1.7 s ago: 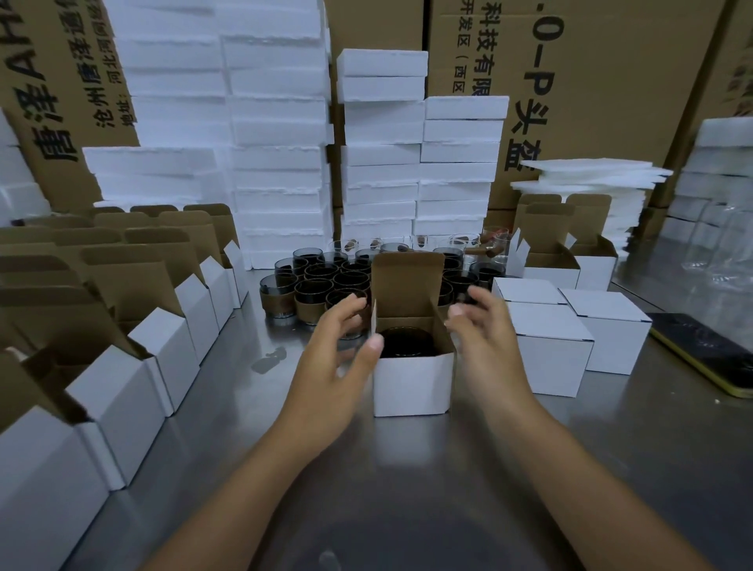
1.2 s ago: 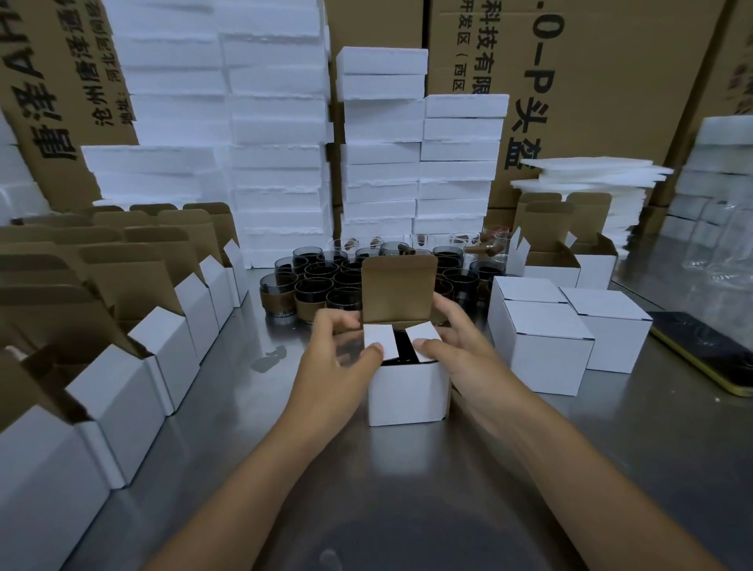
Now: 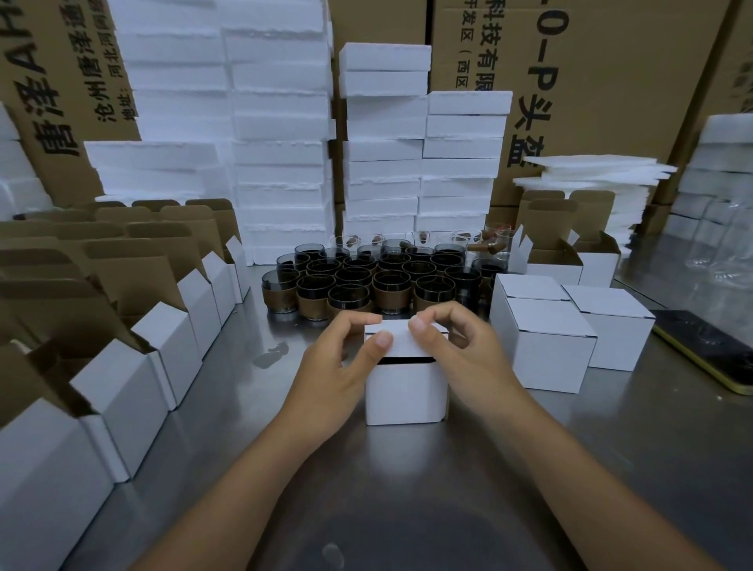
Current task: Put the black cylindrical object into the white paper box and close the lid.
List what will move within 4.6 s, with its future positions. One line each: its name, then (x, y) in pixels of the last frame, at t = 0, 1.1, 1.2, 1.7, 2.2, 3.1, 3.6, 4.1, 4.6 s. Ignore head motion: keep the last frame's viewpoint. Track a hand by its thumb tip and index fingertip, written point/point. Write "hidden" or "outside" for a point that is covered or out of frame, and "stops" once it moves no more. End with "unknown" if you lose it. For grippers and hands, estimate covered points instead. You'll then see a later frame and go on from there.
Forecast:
white paper box: (406, 377) (402, 372) (401, 372) (400, 372) (395, 370) (389, 367) (389, 367) (396, 371) (462, 406)
left hand: (386, 332)/(386, 320) (385, 343)/(375, 297) (384, 342)/(371, 295) (381, 351)/(368, 301) (400, 337)/(377, 311) (403, 334)/(384, 315) (398, 335)/(374, 304) (381, 333)/(374, 317) (364, 331)/(397, 344)
right hand: (416, 323)/(414, 328) (403, 333)/(389, 317) (415, 327)/(393, 306) (413, 335)/(415, 284) (404, 336)/(396, 321) (407, 332)/(391, 324) (410, 337)/(395, 322) (384, 347)/(399, 319) (429, 406)/(457, 348)

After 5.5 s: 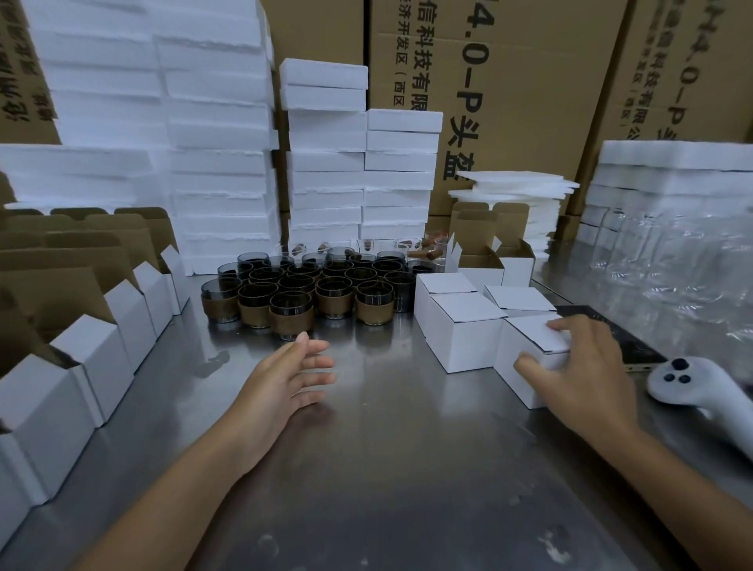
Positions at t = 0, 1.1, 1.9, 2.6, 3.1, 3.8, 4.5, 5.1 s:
white paper box: (537, 359) (524, 325) stops
white paper box: (476, 260) (468, 253) (417, 201) (332, 325) (333, 319) (337, 304) (340, 305) (329, 290)
black glass cup with brown sleeve: (292, 314) (292, 314) (292, 314) (292, 314) (292, 314) (293, 318) (292, 318) (300, 335)
left hand: (304, 335)/(329, 345) (320, 334)/(339, 345) (314, 332)/(320, 325) (328, 342)/(311, 307) (313, 341)/(313, 323) (298, 324)/(288, 313) (320, 319)/(279, 293) (322, 327)/(311, 313)
right hand: (522, 357)/(549, 327) (465, 256)/(477, 250) (402, 219)/(413, 185) (354, 314)/(352, 281) (336, 331)/(357, 281) (345, 340)/(375, 278) (348, 338)/(382, 273) (326, 353)/(332, 311)

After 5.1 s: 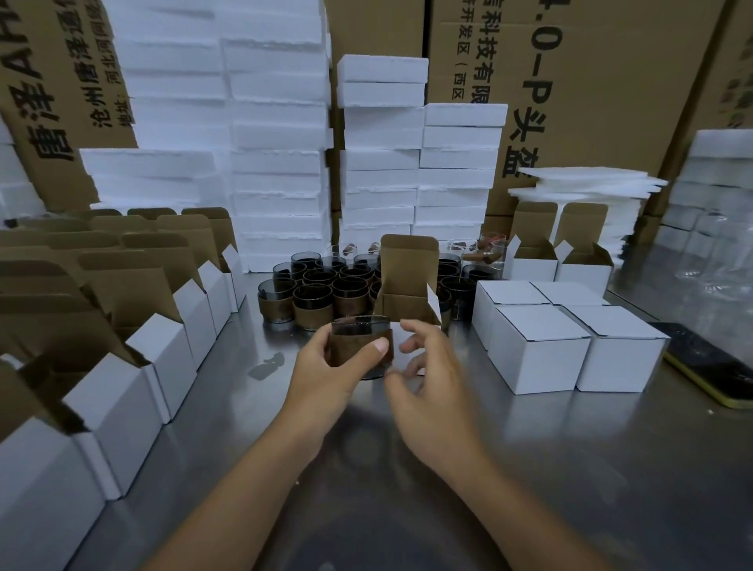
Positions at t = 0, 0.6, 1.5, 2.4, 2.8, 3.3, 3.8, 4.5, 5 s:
black glass cup with brown sleeve: (360, 346) (383, 337) (397, 337) (397, 334) (396, 335) (406, 333) (394, 337) (398, 332) (409, 334)
left hand: (383, 339)/(370, 323) (372, 331)/(381, 316) (382, 341)/(390, 327) (376, 338)/(381, 304) (373, 341)/(383, 308) (387, 344)/(387, 308) (369, 329)/(383, 309) (381, 343)/(380, 321) (390, 356)/(387, 314)
right hand: (386, 366)/(393, 321) (362, 356)/(379, 319) (388, 339)/(388, 315) (376, 371)/(400, 308) (374, 372)/(406, 301) (392, 338)/(404, 312) (412, 322)/(386, 335) (404, 326)/(397, 312) (387, 346)/(408, 307)

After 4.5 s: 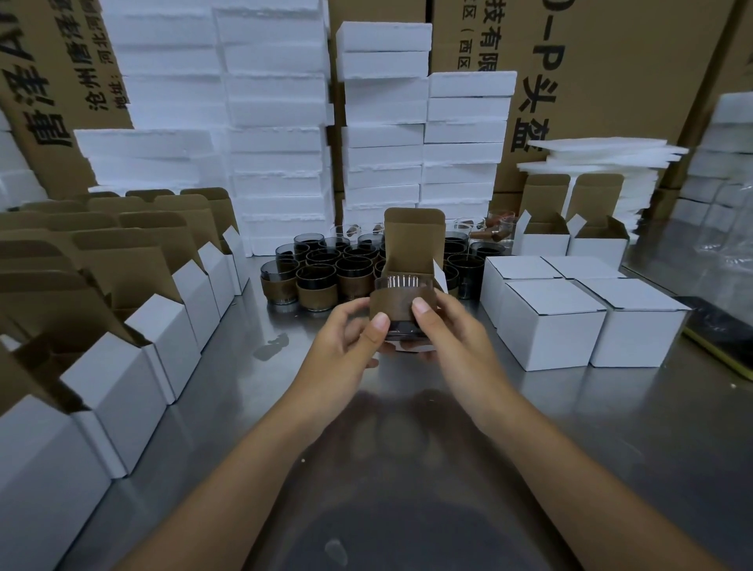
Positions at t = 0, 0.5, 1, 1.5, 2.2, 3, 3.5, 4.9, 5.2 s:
white paper box: (415, 268) (415, 268) (415, 268) (424, 298) (433, 346) (427, 360) (424, 359) (429, 362) (421, 363)
black glass cup with brown sleeve: (404, 307) (415, 310) (422, 309) (442, 287) (428, 290) (425, 297) (415, 324) hidden hidden
left hand: (385, 319)/(384, 297) (395, 333)/(392, 290) (396, 345)/(397, 292) (398, 326)/(398, 293) (406, 345)/(413, 308) (402, 342)/(403, 332) (403, 343)/(401, 333) (387, 318)/(396, 303) (367, 307)/(400, 300)
right hand: (410, 301)/(402, 287) (392, 322)/(414, 281) (385, 333)/(421, 283) (404, 303)/(445, 249) (404, 296)/(426, 265) (400, 311)/(429, 311) (410, 317)/(410, 334) (443, 278)/(414, 297) (410, 315)/(414, 297)

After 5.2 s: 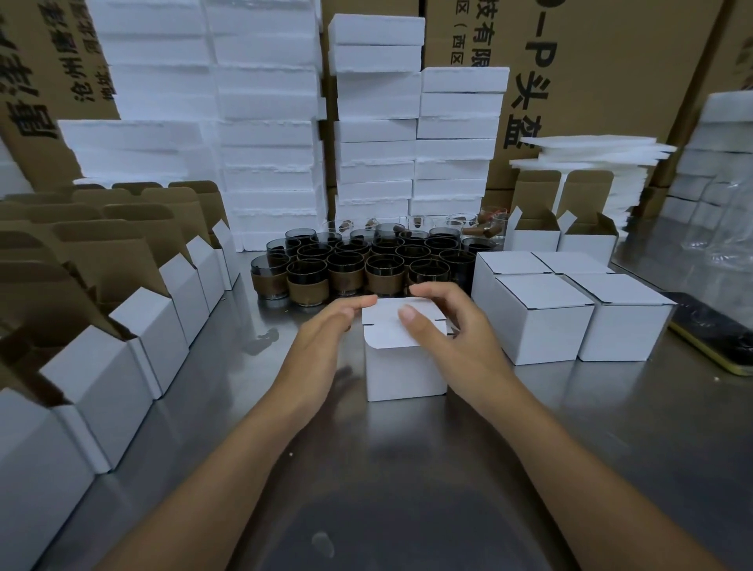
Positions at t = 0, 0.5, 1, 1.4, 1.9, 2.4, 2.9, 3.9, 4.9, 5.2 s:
white paper box: (405, 352) (404, 352) (402, 347) (400, 345) (395, 345) (396, 343) (388, 335) (632, 254) (630, 266) (630, 266)
left hand: (356, 300)/(389, 294) (388, 315)/(386, 295) (370, 299)/(383, 287) (371, 319)/(364, 282) (371, 324)/(365, 281) (383, 336)/(358, 286) (394, 377)/(342, 273) (379, 340)/(347, 282) (375, 360)/(359, 305) (387, 354)/(369, 302)
right hand: (399, 308)/(404, 291) (408, 306)/(408, 290) (415, 296)/(402, 286) (411, 316)/(415, 272) (408, 315)/(421, 279) (409, 309)/(422, 279) (366, 347)/(404, 283) (610, 237)/(646, 227) (526, 224)/(524, 221) (524, 243)/(525, 238)

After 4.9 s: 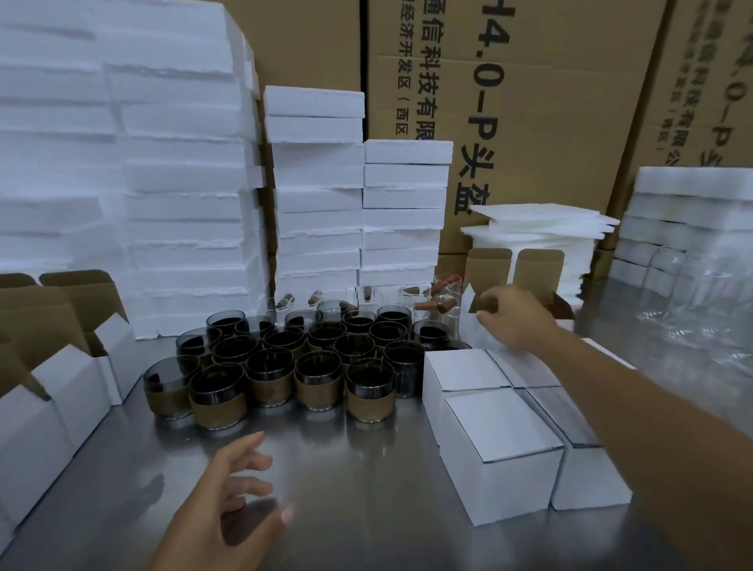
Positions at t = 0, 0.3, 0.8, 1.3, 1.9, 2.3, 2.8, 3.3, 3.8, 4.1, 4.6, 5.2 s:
white paper box: (485, 316) (483, 313) (473, 246) (248, 502) (213, 521) (185, 530) outside stops
black glass cup with brown sleeve: (369, 391) (369, 391) (369, 391) (369, 391) (369, 391) (372, 406) (327, 435) (278, 509) (276, 503) (280, 499) (277, 493) (338, 458)
left hand: (294, 519)/(274, 442) (302, 528)/(284, 442) (289, 505)/(275, 447) (316, 525)/(230, 400) (282, 489)/(229, 402) (276, 480)/(229, 399) (232, 462)/(201, 415) (248, 529)/(289, 469) (249, 522)/(284, 464) (248, 521)/(279, 460) (249, 517)/(277, 461) (214, 480)/(272, 464)
right hand: (479, 310)/(478, 304) (480, 327)/(480, 319) (478, 259)/(477, 249) (306, 448)/(285, 412) (375, 419)/(388, 378) (344, 415)/(380, 400) (312, 442)/(351, 395) (286, 513)/(277, 470) (296, 489)/(275, 463) (274, 519)/(308, 440) (283, 505)/(289, 454) (367, 438)/(291, 459)

